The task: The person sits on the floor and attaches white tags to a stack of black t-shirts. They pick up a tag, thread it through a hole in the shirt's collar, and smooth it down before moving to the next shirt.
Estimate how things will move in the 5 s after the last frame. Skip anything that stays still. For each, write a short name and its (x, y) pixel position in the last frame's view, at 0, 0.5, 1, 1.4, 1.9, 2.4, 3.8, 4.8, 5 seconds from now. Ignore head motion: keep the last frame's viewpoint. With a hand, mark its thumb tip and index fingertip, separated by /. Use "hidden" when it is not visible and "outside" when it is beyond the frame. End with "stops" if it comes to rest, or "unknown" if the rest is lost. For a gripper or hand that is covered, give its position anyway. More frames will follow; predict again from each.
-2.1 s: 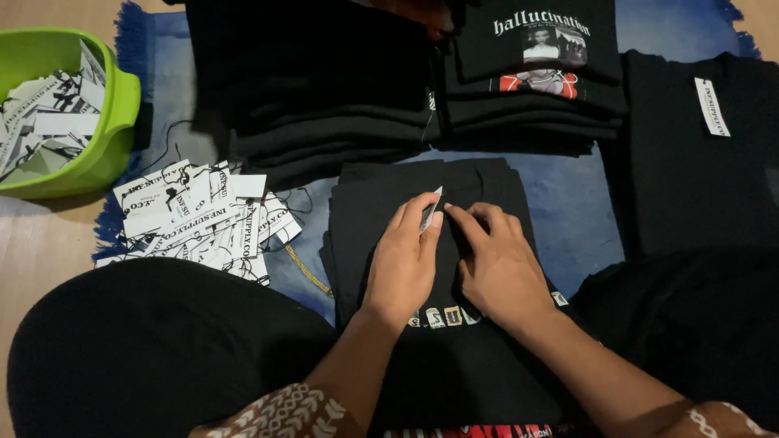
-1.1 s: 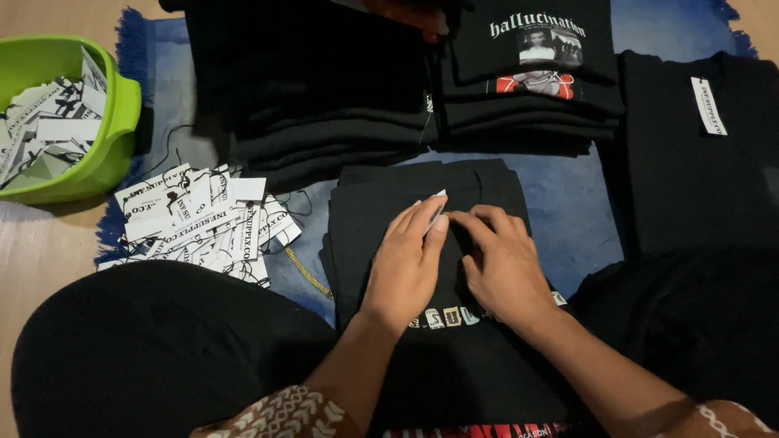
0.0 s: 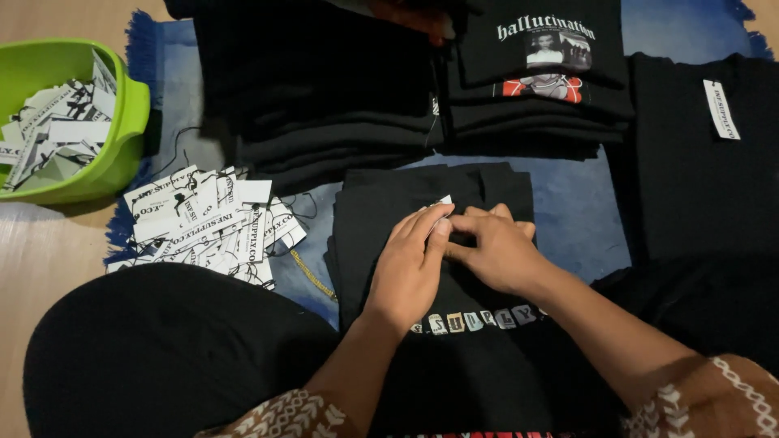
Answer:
white paper hang tag: (441, 215) (441, 214) (441, 213) (443, 215) (445, 218) (436, 211) (443, 233) (459, 224) (459, 224)
left hand: (446, 224)/(451, 206) (446, 224)/(452, 207) (448, 223)/(453, 206) (453, 225)/(454, 206) (464, 241)/(455, 215) (436, 220)/(445, 201) (457, 255)/(446, 215) (362, 229)/(332, 213) (363, 231)/(327, 229)
right hand: (440, 249)/(452, 250) (438, 252)/(447, 248) (441, 247)/(443, 247) (446, 235)/(455, 228) (473, 227)/(488, 190) (460, 245)/(458, 213) (472, 239)/(474, 202) (518, 227)/(536, 221) (516, 229)/(542, 228)

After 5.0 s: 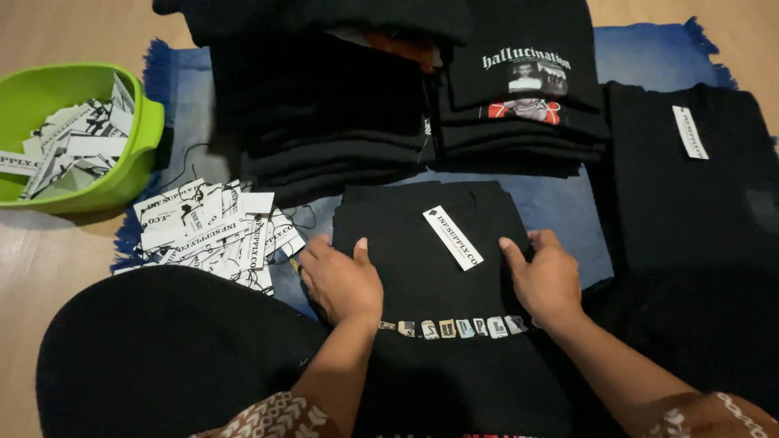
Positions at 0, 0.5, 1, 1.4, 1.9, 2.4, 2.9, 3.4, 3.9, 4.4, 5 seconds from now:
white paper hang tag: (453, 238) (457, 238) (465, 234) (468, 239) (450, 228) (461, 232) (601, 202) (760, 160) (723, 132) (728, 138) (728, 138)
black t-shirt with cut-out letter print: (449, 310) (453, 311) (460, 309) (460, 313) (448, 305) (458, 314) (601, 296) (739, 234) (698, 187) (687, 190) (718, 202)
left hand: (360, 242)/(326, 240) (366, 245)/(332, 260) (381, 250)/(341, 249) (380, 246)/(348, 251) (355, 246)/(328, 253) (360, 240)/(334, 255) (474, 202)/(457, 214) (625, 158)/(595, 145) (586, 165)/(557, 142) (585, 218)/(555, 174) (536, 214)/(504, 192)
right hand: (505, 242)/(531, 242) (509, 240)/(532, 240) (526, 234)/(542, 232) (525, 237)/(542, 239) (510, 235)/(530, 240) (519, 245)/(534, 244) (654, 221)/(649, 225) outside/(763, 201) (756, 200)/(755, 184) (725, 246)/(729, 225) (656, 204)/(665, 169)

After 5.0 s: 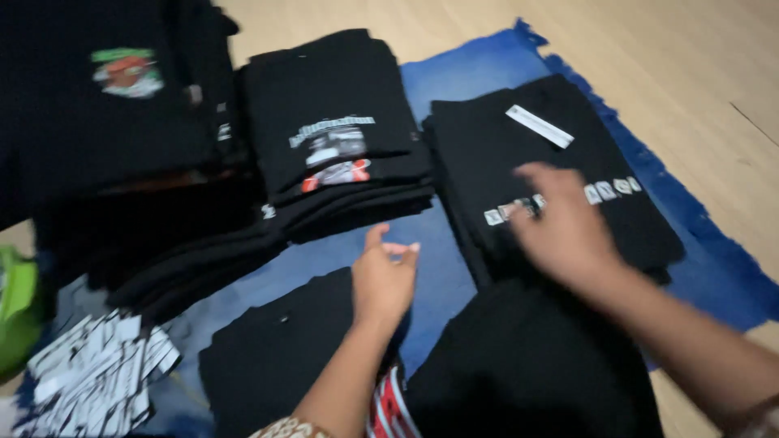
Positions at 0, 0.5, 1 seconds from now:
left hand: (414, 251)/(386, 233) (310, 321)/(308, 311) (308, 358)/(294, 314)
right hand: (519, 216)/(521, 176) (360, 336)/(351, 299) (324, 381)/(324, 330)

